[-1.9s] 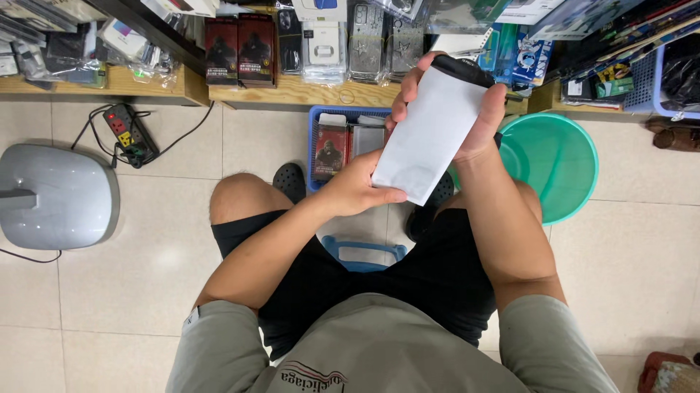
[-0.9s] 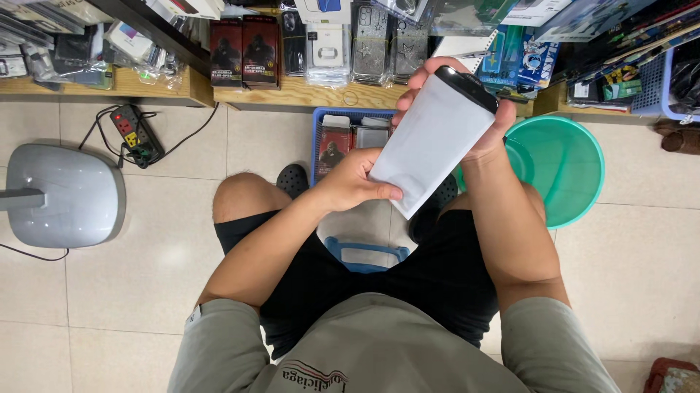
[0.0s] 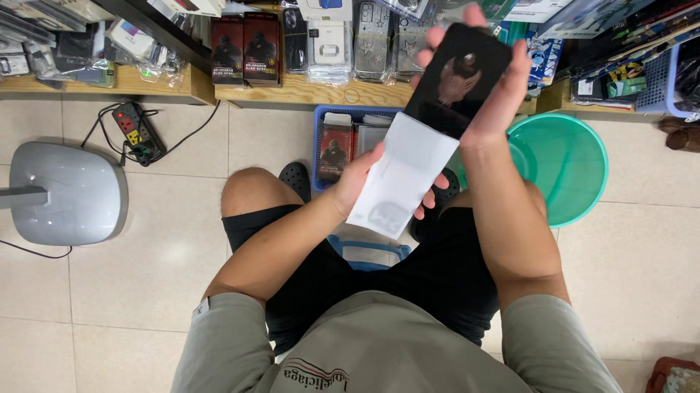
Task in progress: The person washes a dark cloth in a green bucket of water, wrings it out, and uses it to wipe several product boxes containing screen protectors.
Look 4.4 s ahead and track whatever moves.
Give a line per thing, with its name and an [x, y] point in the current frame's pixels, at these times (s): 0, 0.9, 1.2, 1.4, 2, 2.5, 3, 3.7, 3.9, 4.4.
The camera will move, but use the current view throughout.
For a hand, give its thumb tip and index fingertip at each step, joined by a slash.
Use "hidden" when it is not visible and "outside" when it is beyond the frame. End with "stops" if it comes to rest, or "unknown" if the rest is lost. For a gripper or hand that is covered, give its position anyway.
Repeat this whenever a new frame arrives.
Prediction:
black screen protector with eagle print: [453, 92] [395, 142] [384, 147] [383, 145] [377, 125] [381, 134] [338, 110] [378, 139] [366, 130] [320, 104]
white paper sleeve with round logo: [401, 176] [364, 167] [356, 173] [352, 173] [345, 145] [351, 144] [307, 124] [350, 147] [339, 138] [293, 122]
left hand: [382, 142]/[442, 157] [356, 119]/[420, 124] [351, 118]/[416, 124] [350, 118]/[413, 121] [343, 104]/[407, 97] [350, 116]/[405, 112] [302, 91]/[367, 87] [354, 126]/[400, 122] [343, 116]/[389, 106] [281, 91]/[343, 74]
right hand: [514, 47]/[457, 17] [434, 80]/[389, 74] [425, 87]/[393, 75] [428, 98]/[408, 89] [432, 125]/[424, 57] [410, 141]/[404, 73] [367, 196]/[342, 143] [394, 145]/[399, 78] [368, 170]/[355, 105] [343, 217]/[319, 173]

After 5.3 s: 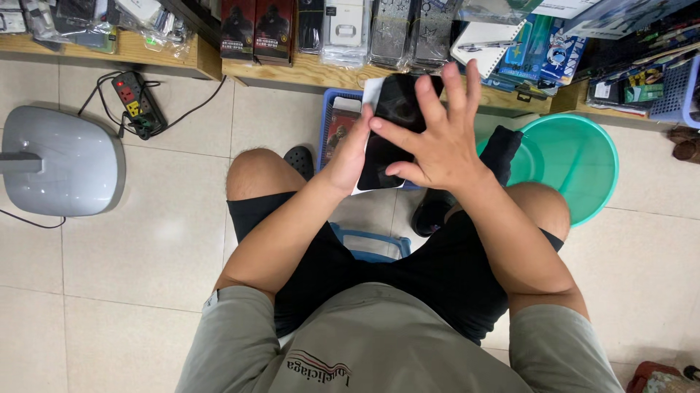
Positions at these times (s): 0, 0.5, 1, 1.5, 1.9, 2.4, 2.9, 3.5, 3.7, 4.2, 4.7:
black screen protector with eagle print: [394, 131] [400, 135] [392, 129] [396, 130] [392, 128] [395, 128] [375, 113] [346, 93] [339, 92] [399, 123] [430, 120]
white paper sleeve with round logo: [367, 131] [379, 124] [362, 124] [373, 128] [361, 126] [363, 128] [341, 117] [317, 109] [311, 106] [382, 113] [387, 123]
left hand: [366, 104]/[417, 99] [379, 112]/[410, 98] [362, 106]/[406, 99] [374, 115]/[393, 98] [361, 109]/[407, 96] [363, 106]/[417, 104] [340, 88]/[398, 87] [305, 72]/[371, 61] [299, 70]/[369, 59] [385, 110]/[401, 91] [388, 107]/[397, 93]
right hand: [390, 182]/[370, 126] [403, 152]/[399, 87] [415, 134]/[432, 60] [381, 165]/[381, 99] [410, 138]/[425, 67] [410, 143]/[426, 69] [363, 197]/[350, 136] [356, 211]/[336, 171] [375, 199]/[353, 152] [405, 134]/[443, 63] [444, 91]/[454, 59]

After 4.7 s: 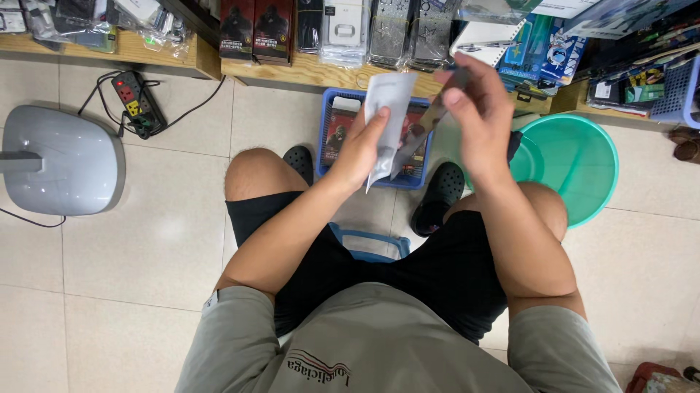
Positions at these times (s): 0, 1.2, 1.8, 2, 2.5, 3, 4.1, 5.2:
black screen protector with eagle print: [429, 123] [425, 98] [430, 97] [430, 95] [412, 99] [401, 111] [405, 104] [473, 108]
white paper sleeve with round logo: [386, 126] [334, 99] [337, 100] [335, 98] [313, 95] [318, 132] [328, 118] [376, 124]
left hand: [387, 110]/[396, 95] [346, 113]/[316, 44] [371, 144]/[336, 54] [376, 150]/[336, 54] [370, 149]/[320, 48] [380, 157]/[334, 93] [380, 134]/[344, 79] [402, 150]/[394, 101]
right hand: [442, 94]/[452, 62] [474, 136]/[501, 43] [498, 127]/[499, 42] [499, 128]/[499, 42] [465, 143]/[483, 48] [443, 139]/[467, 68] [438, 130]/[469, 67] [517, 102]/[511, 24]

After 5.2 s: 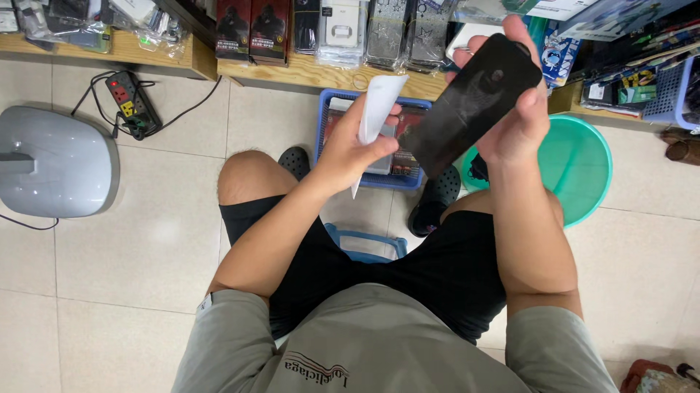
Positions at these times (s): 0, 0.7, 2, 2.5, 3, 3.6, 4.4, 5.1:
black screen protector with eagle print: [470, 106] [464, 126] [438, 145] [443, 135] [451, 102] [488, 74] [490, 74] [485, 81]
white paper sleeve with round logo: [374, 122] [357, 108] [366, 117] [369, 117] [377, 117] [385, 115] [385, 115] [392, 119]
left hand: [400, 149]/[392, 99] [375, 109]/[364, 80] [384, 118]/[379, 95] [381, 115]/[382, 94] [371, 107]/[379, 126] [380, 115]/[384, 107] [372, 114]/[384, 104] [378, 124]/[389, 109]
right hand: [514, 100]/[507, 22] [498, 70]/[450, 53] [504, 122]/[447, 85] [500, 104]/[452, 61] [509, 49]/[475, 29] [571, 41]/[540, 31] [568, 50]/[558, 42] [541, 69]/[563, 44]

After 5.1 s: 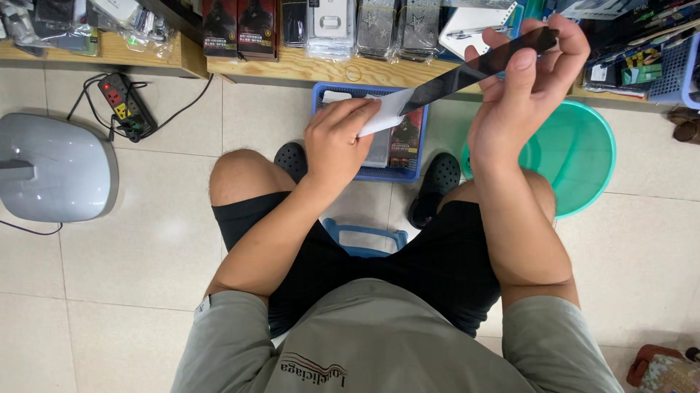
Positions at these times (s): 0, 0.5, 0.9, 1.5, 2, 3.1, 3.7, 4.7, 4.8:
black screen protector with eagle print: [472, 72] [442, 85] [428, 85] [425, 97] [410, 102] hidden hidden hidden hidden
white paper sleeve with round logo: [382, 114] [393, 120] [398, 121] [395, 150] [392, 145] [363, 104] [343, 134] [336, 144] hidden
left hand: [368, 119]/[378, 103] [395, 128]/[394, 108] [392, 127]/[400, 110] [388, 118]/[384, 146] [379, 116]/[375, 120] [327, 78]/[322, 73] [297, 79]/[295, 70] [320, 84]/[320, 77] [320, 85]/[320, 76]
right hand: [529, 57]/[553, 29] [471, 55]/[504, 37] [447, 61]/[462, 42] [463, 56]/[452, 46] [442, 68]/[431, 62] [376, 105]/[371, 101] [351, 134]/[352, 129] [339, 143]/[341, 128] [334, 153]/[336, 137]

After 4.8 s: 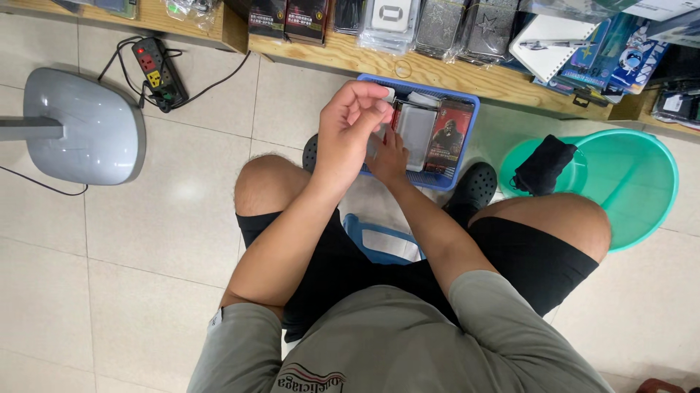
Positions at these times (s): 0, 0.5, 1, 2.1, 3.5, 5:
white paper sleeve: [416, 133] [416, 133] [416, 133] [408, 136] [445, 226] [536, 323]
black screen protector: hidden hidden hidden hidden [427, 59] [489, 134]
left hand: [384, 105]/[385, 93] [390, 108]/[392, 99] [403, 116]/[405, 108] [415, 116]/[417, 106] [401, 101]/[466, 121] [459, 180]/[492, 186]
right hand: [368, 153]/[373, 137] [396, 147]/[420, 130] [389, 163]/[404, 142] [404, 150]/[424, 134] [412, 186]/[415, 178] [520, 143]/[520, 129]

